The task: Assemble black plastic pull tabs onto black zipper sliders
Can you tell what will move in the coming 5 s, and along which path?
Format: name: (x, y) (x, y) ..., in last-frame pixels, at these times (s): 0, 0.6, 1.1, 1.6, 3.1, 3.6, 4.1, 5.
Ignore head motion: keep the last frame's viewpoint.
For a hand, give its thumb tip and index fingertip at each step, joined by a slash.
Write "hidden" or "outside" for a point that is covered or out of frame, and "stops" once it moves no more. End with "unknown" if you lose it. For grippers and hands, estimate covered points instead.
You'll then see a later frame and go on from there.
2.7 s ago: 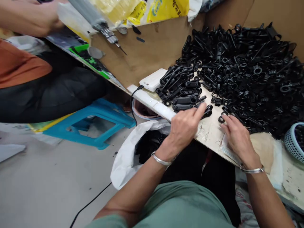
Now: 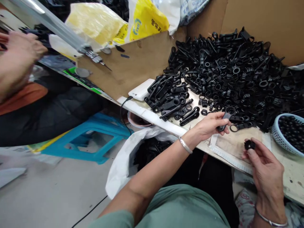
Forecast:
black plastic pull tab: (223, 123) (232, 135) (233, 141) (232, 139) (209, 132) (205, 137) (207, 133) (217, 141)
small black ribbed ring: (249, 145) (239, 133) (237, 138) (234, 138) hidden hidden hidden hidden
small black ribbed ring: hidden hidden hidden hidden hidden (224, 136) (210, 130) (218, 137)
left hand: (229, 121)/(232, 122) (233, 149)/(245, 130) (233, 150)/(240, 135) (231, 147)/(234, 133) (215, 133)/(215, 128) (212, 139)/(211, 130) (213, 143)/(216, 127) (220, 149)/(220, 134)
right hand: (247, 149)/(251, 139) (237, 139)/(242, 127) (236, 144)/(237, 134) (233, 143)/(225, 139) (231, 111)/(233, 106) (222, 141)/(221, 134) (213, 135)/(212, 126) (221, 144)/(219, 136)

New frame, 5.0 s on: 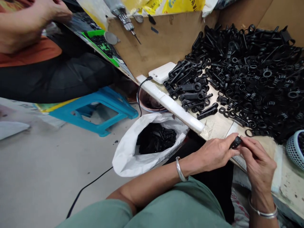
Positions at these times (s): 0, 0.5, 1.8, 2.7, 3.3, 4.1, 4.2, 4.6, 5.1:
black plastic pull tab: (235, 143) (230, 141) (204, 121) (208, 117) (211, 114) stops
black plastic pull tab: hidden hidden hidden (203, 107) (217, 130) (224, 133) (224, 135) (230, 141) hidden
small black ribbed ring: hidden hidden hidden (234, 131) (239, 128) (227, 129) (228, 131) hidden hidden
left hand: (239, 152)/(239, 137) (231, 145)/(235, 132) (211, 117)/(210, 116) (212, 99)/(212, 101) (225, 137)/(227, 123) (226, 143)/(233, 130) (230, 144)/(234, 133) (230, 147)/(234, 132) (197, 98)/(209, 89)
right hand: (240, 147)/(239, 138) (233, 140)/(226, 137) (231, 124)/(229, 120) (237, 127)/(233, 127) (238, 131)/(236, 124) (227, 134)/(226, 123) (230, 137)/(227, 128) (230, 142)/(226, 136) (223, 112)/(222, 104)

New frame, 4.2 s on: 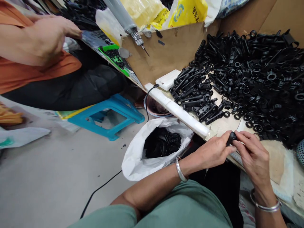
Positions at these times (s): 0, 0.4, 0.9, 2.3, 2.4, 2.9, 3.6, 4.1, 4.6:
black plastic pull tab: (230, 139) (236, 146) hidden hidden hidden hidden hidden hidden hidden
black plastic pull tab: hidden hidden hidden hidden hidden (251, 142) (246, 154) (245, 148) (246, 150)
small black ribbed ring: (227, 115) (227, 115) (227, 113) (280, 163) (278, 161) (263, 151) (267, 150) (255, 147) (256, 152)
left hand: (236, 149)/(239, 137) (236, 151)/(239, 136) (202, 103)/(213, 94) (267, 138)/(282, 131) (267, 136)/(282, 125) (263, 141)/(251, 139) (264, 161)/(260, 152) (252, 158)/(261, 147) (254, 159)/(261, 150)
right hand: (236, 142)/(233, 132) (236, 146)/(232, 140) (228, 116)/(227, 108) (275, 165)/(275, 156) (277, 164)/(278, 155) (264, 154)/(262, 144) (263, 155)/(269, 145) (252, 153)/(252, 143) (256, 157)/(255, 148)

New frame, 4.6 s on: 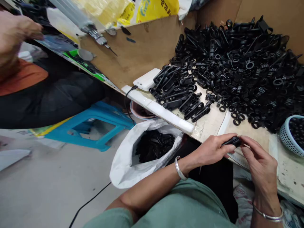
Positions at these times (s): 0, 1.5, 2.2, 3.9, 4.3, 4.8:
left hand: (236, 149)/(244, 139) (187, 92)/(187, 81) (198, 108)/(194, 96) (191, 101)/(191, 98) (188, 96)/(192, 100) unknown
right hand: (240, 146)/(240, 137) (217, 98)/(219, 92) (199, 78)/(198, 76) (202, 70)/(199, 65) (175, 60)/(170, 49) (181, 69)/(177, 59)

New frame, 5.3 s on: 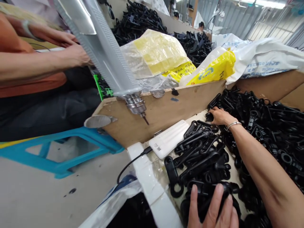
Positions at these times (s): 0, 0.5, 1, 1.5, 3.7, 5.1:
handful of black plastic parts: (210, 117) (244, 111) hidden hidden hidden hidden
left hand: (232, 208)/(234, 211) outside/(234, 215) (235, 223)/(236, 218) (236, 224)/(236, 219) unknown
right hand: (212, 123)/(208, 115) (239, 118)/(237, 112) unknown

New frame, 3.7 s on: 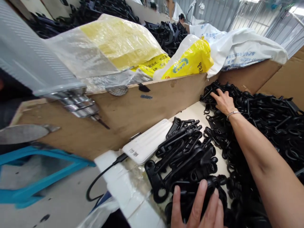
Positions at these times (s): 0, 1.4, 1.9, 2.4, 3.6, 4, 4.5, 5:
right hand: (217, 103)/(209, 95) outside unknown

